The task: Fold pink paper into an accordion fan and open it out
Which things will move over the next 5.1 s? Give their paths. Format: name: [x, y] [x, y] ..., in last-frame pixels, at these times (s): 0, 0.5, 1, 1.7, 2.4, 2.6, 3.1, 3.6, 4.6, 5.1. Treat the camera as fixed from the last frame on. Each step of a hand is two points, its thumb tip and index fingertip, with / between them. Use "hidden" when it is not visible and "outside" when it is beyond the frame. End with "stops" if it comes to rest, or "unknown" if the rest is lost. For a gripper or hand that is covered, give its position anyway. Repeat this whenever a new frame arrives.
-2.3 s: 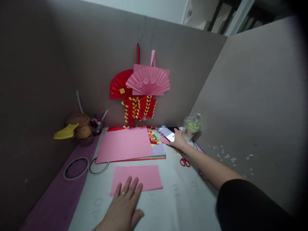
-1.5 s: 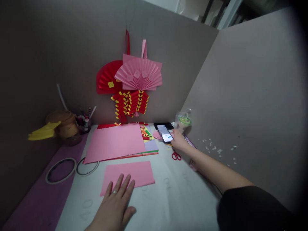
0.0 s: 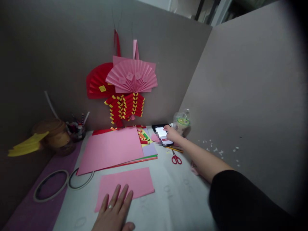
black smartphone: [163, 135] [163, 135] [163, 135] [163, 135] [162, 135] [161, 135] [160, 133] [159, 128] stops
right hand: [169, 136]/[164, 129] [170, 136]/[166, 130] [170, 136]/[166, 130] [173, 138]/[168, 133] [162, 144]/[168, 130] [164, 144]/[167, 129] [168, 144]/[166, 125] [171, 133]/[162, 120] [164, 134]/[160, 123] unknown

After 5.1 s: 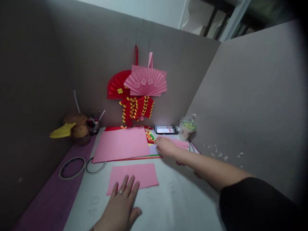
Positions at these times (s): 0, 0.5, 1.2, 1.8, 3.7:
bunch of pink paper strips: [178, 144] [178, 144] [178, 144] [178, 144] [169, 140]
left hand: [136, 208]/[140, 183] [135, 211]/[133, 183] [129, 197]/[130, 187] [131, 189]/[133, 187] [126, 187]/[129, 185]

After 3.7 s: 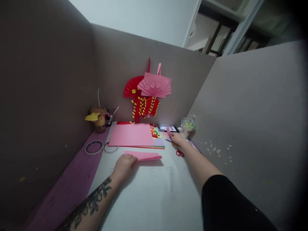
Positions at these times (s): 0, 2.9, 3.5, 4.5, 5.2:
small pink paper sheet: [142, 157] [147, 163] [144, 158] [137, 131] [149, 139]
bunch of pink paper strips: [171, 135] [169, 139] [177, 141] [179, 141] [176, 142]
left hand: [136, 162]/[137, 163] [140, 168]/[142, 170] [135, 161]/[137, 160] [136, 139]/[136, 141] [148, 140]/[150, 143]
right hand: [171, 135]/[170, 134] [165, 131]/[164, 133] [154, 158]/[153, 159] [168, 139]/[165, 137] [156, 154]/[154, 155]

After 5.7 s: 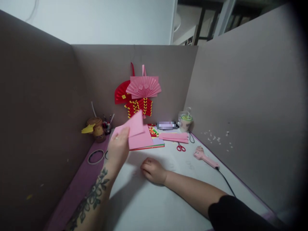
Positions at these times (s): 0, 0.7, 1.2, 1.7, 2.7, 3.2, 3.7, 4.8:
small pink paper sheet: [131, 126] [138, 160] [142, 159] stops
left hand: [126, 140]/[130, 134] [140, 169]/[141, 170] [129, 169]/[130, 172] [134, 170]/[134, 169] [128, 168]/[128, 170] [142, 166]/[141, 167] stops
right hand: [143, 171]/[142, 171] [147, 166]/[147, 167] [153, 164]/[153, 166] [158, 164]/[156, 166] [162, 163]/[161, 165] [149, 165]/[148, 167] [151, 162]/[153, 164] [152, 164]/[152, 166]

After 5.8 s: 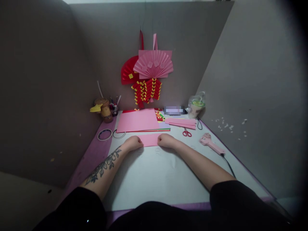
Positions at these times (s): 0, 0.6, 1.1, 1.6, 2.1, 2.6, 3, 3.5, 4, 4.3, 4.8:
left hand: [142, 145]/[140, 147] [135, 145]/[132, 148] [134, 142]/[139, 142] [150, 145]/[149, 147] [149, 144]/[149, 147] [149, 143]/[147, 146] [152, 146]/[156, 146] [154, 147]/[153, 148] [127, 151]/[128, 153] [144, 151]/[147, 143] [150, 157]/[149, 144]
right hand: [160, 144]/[160, 144] [167, 143]/[169, 144] [164, 142]/[160, 141] [158, 145]/[157, 146] [160, 143]/[160, 145] [160, 143]/[160, 145] [169, 143]/[168, 143] [161, 153]/[155, 145] [162, 154]/[155, 146] [160, 153]/[154, 146] [172, 148]/[167, 146]

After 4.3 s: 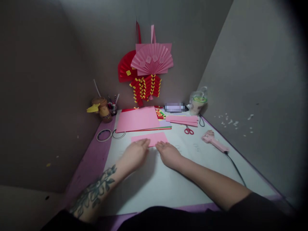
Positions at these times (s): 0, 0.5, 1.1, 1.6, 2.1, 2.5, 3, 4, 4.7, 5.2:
small pink paper sheet: [149, 140] [149, 140] [149, 140] [149, 141] [148, 140] [148, 140] [148, 140] [155, 146] [153, 141] [149, 139]
left hand: [144, 152]/[147, 143] [151, 158]/[149, 144] [151, 159]/[149, 144] [143, 158]/[139, 147] [134, 142]/[130, 146] [141, 147]/[143, 147] [141, 146]/[144, 144] [148, 150]/[150, 149] [139, 141]/[140, 141] [150, 143]/[153, 145]
right hand: [161, 153]/[155, 146] [173, 147]/[167, 145] [152, 160]/[149, 145] [161, 154]/[161, 145] [168, 142]/[172, 144] [163, 145]/[159, 145] [161, 144]/[159, 144] [156, 148]/[155, 149] [166, 139]/[164, 140] [163, 144]/[159, 143]

